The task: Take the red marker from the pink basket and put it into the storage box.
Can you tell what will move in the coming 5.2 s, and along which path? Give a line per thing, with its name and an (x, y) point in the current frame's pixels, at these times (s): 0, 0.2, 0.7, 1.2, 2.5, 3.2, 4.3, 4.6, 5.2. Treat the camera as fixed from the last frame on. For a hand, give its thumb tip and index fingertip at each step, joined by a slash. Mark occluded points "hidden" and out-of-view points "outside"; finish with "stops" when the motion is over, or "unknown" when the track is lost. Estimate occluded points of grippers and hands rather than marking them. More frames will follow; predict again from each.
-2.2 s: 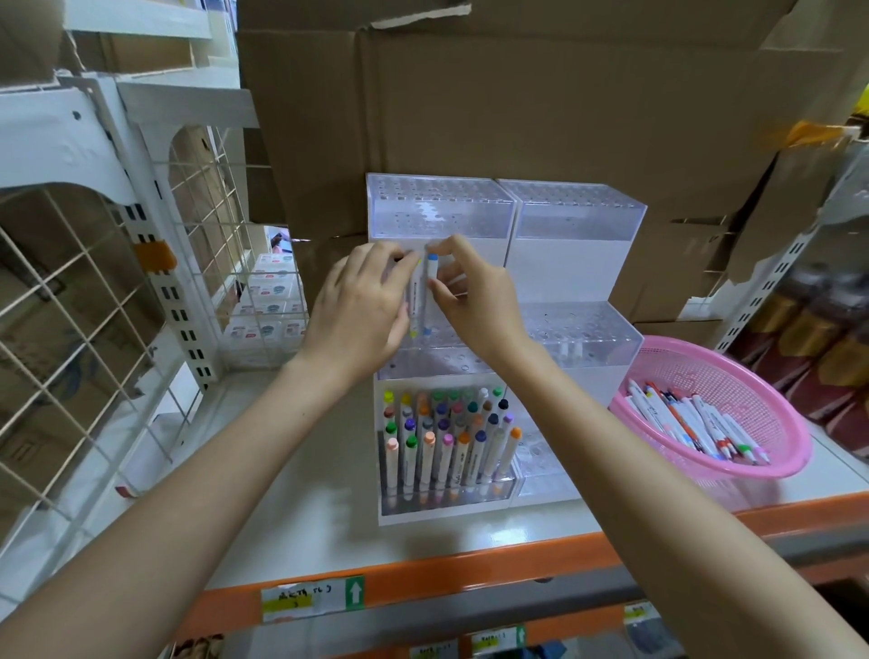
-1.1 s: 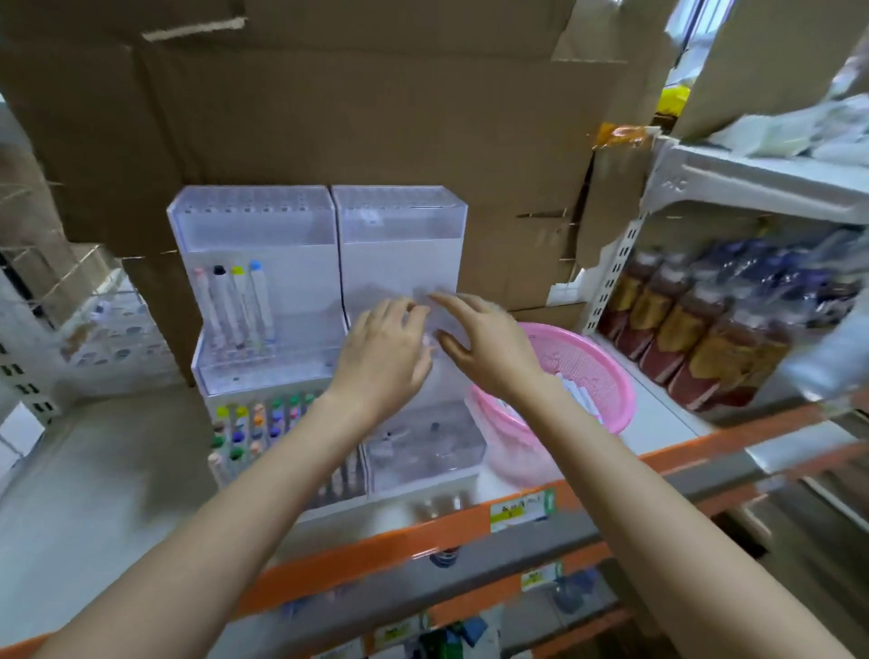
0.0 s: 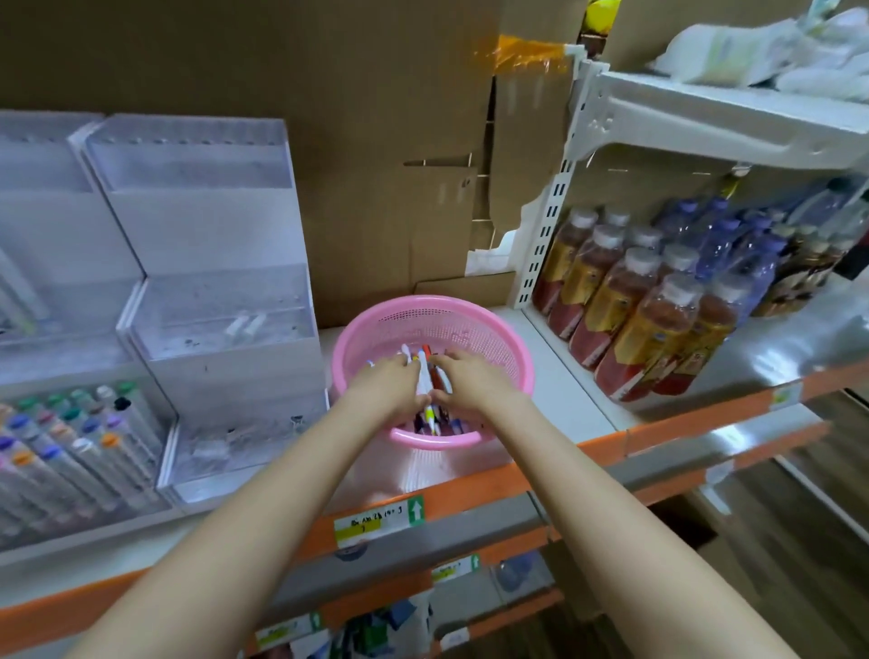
white-capped marker: hidden hidden hidden hidden (377, 309) (72, 258) outside outside (12, 246)
red-capped marker: hidden hidden hidden hidden (412, 313) (121, 250) outside outside (5, 223)
left hand: (428, 390)/(420, 356) (408, 382)/(405, 353) (417, 392)/(411, 368) (416, 402)/(410, 389) (382, 308)/(376, 250) (64, 233)/(21, 169) outside outside outside
right hand: (429, 392)/(430, 356) (431, 386)/(447, 361) (446, 388)/(437, 375) (441, 398)/(445, 372) (416, 329)/(401, 264) (140, 260)/(91, 174) (15, 206)/outside (17, 210)/outside (23, 228)/outside

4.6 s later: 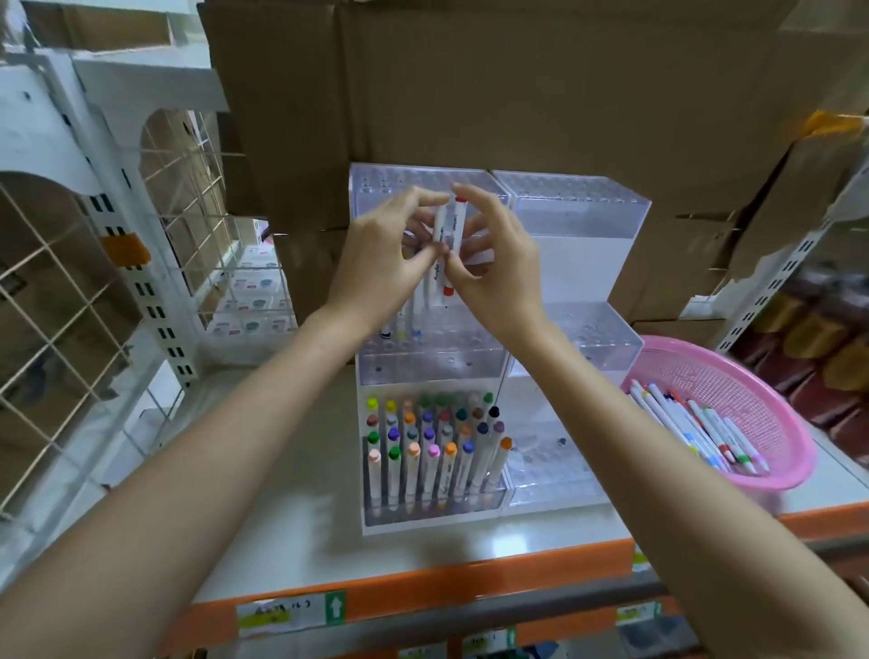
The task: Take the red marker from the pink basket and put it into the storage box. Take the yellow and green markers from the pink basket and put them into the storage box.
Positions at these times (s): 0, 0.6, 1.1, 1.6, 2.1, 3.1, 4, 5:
white-capped marker: (436, 255) (437, 275) (435, 288) stops
red-capped marker: (455, 246) (459, 258) (460, 262) (456, 265) (454, 264) (450, 293) stops
left hand: (446, 242)/(445, 197) (444, 258)/(441, 225) (434, 286)/(433, 252) (422, 284)/(430, 245) (412, 304)/(424, 244) (411, 309)/(421, 248) (606, 404)/(608, 349) (681, 414)/(646, 404)
right hand: (451, 247)/(457, 192) (449, 261)/(459, 206) (455, 261)/(465, 208) (452, 264)/(462, 214) (452, 265)/(459, 216) (451, 287)/(452, 258) (638, 349)/(633, 308) (694, 424)/(690, 411)

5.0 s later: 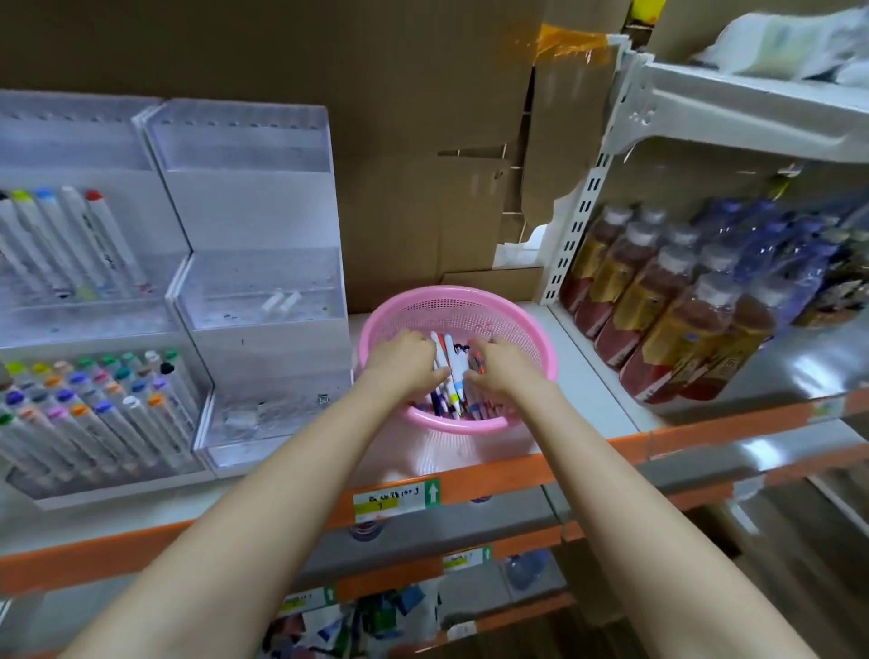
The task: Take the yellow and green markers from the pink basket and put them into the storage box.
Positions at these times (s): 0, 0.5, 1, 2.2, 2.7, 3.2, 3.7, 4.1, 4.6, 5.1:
yellow-capped marker: hidden hidden hidden (432, 325) (311, 273) (93, 196) (97, 172) (107, 183) (122, 205) (139, 227)
green-capped marker: hidden hidden hidden (469, 327) (363, 267) (143, 199) (109, 163) (115, 175) (125, 189) (137, 197)
left hand: (448, 363)/(426, 356) (448, 369)/(427, 371) (441, 364)/(428, 374) (435, 326)/(439, 294) (311, 261)/(296, 209) (75, 178)/(32, 114) (83, 157)/(49, 93) (89, 168)/(62, 111) (101, 173)/(84, 154) (120, 190)/(111, 180)
right hand: (469, 372)/(474, 360) (490, 370)/(492, 364) (465, 385)/(478, 362) (462, 340)/(461, 287) (362, 271)/(361, 199) (140, 205)/(129, 114) (115, 164)/(105, 90) (123, 178)/(114, 116) (125, 180)/(124, 132) (133, 194)/(132, 140)

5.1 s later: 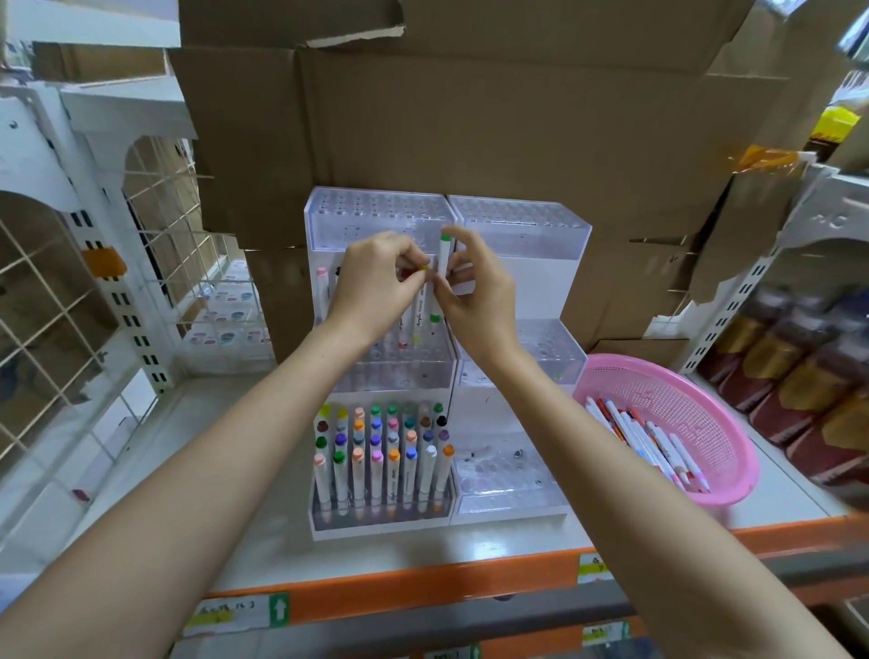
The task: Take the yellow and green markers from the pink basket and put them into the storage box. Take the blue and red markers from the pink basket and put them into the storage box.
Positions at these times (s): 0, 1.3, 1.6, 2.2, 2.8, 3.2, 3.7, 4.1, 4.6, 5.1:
green-capped marker: (441, 277) (439, 281) (436, 294) (434, 301) stops
left hand: (430, 271)/(423, 262) (408, 284)/(411, 276) (401, 292)/(412, 267) (393, 303)/(413, 266) (392, 315)/(414, 268) (441, 334)/(447, 293) (624, 400)/(598, 369) (626, 422)/(613, 410) (603, 421)/(594, 424) (617, 435)/(600, 413)
right hand: (431, 273)/(444, 232) (435, 279)/(445, 238) (434, 291)/(438, 254) (433, 295)/(439, 264) (439, 288)/(437, 270) (464, 329)/(470, 276) (631, 390)/(631, 350) (659, 433)/(649, 407) (635, 439)/(636, 424) (632, 444)/(663, 452)

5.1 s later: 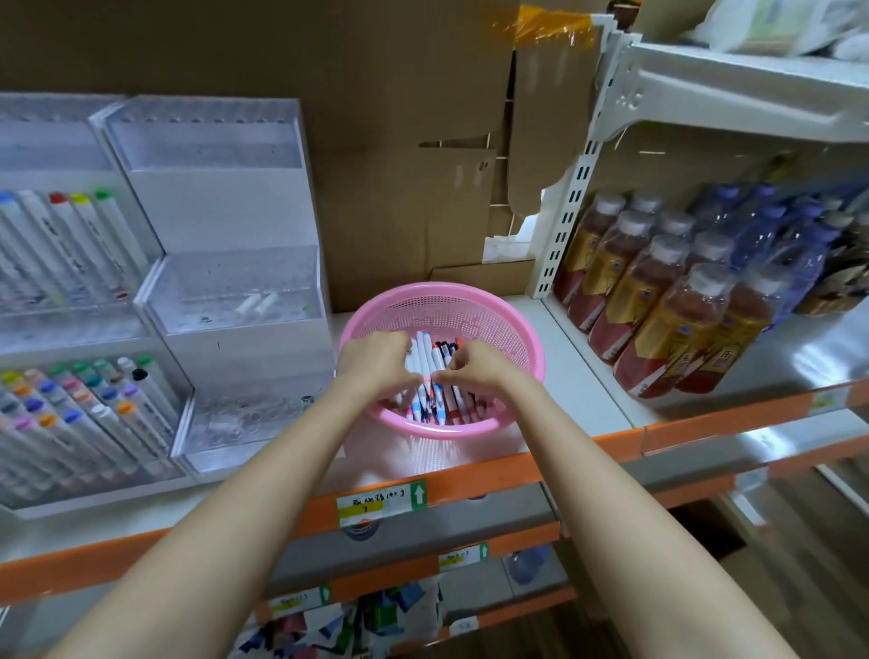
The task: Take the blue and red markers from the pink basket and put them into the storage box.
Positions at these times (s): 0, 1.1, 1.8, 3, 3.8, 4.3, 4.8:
blue-capped marker: hidden (411, 331) (324, 270) outside outside outside outside
red-capped marker: hidden (453, 334) (379, 270) outside outside outside outside
left hand: (419, 369)/(408, 347) (414, 336)/(424, 292) (331, 265)/(321, 195) outside outside outside outside
right hand: (434, 377)/(459, 382) (452, 335)/(451, 300) (376, 268)/(375, 216) outside outside outside outside

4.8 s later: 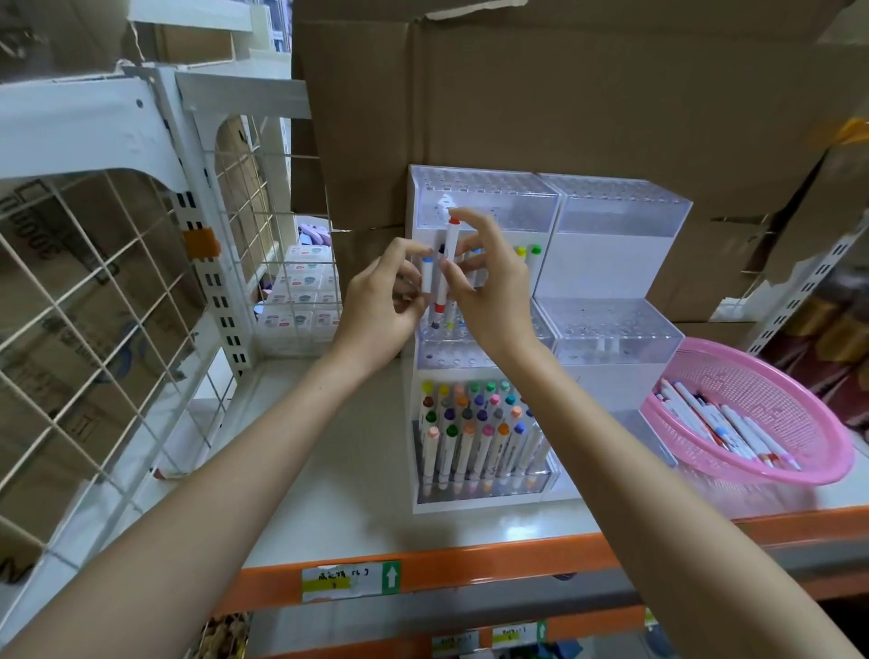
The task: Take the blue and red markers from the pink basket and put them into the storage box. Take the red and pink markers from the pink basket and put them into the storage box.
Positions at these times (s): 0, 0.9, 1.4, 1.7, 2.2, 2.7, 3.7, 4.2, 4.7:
red-capped marker: (445, 265) (441, 287) (441, 294) (441, 297) (441, 297) (441, 297) (441, 297) hidden hidden
left hand: (429, 294)/(428, 255) (411, 283)/(429, 245) (411, 291)/(429, 242) (411, 292)/(430, 245) (413, 293)/(430, 244) (524, 326)/(514, 260) (718, 425)/(686, 385) (703, 426)/(678, 405) (685, 417)/(691, 405)
right hand: (442, 258)/(450, 214) (440, 276)/(442, 241) (445, 275)/(445, 253) (447, 269)/(445, 250) (454, 273)/(446, 244) (534, 290)/(531, 246) (730, 409)/(718, 381) (722, 412)/(717, 410) (730, 423)/(723, 417)

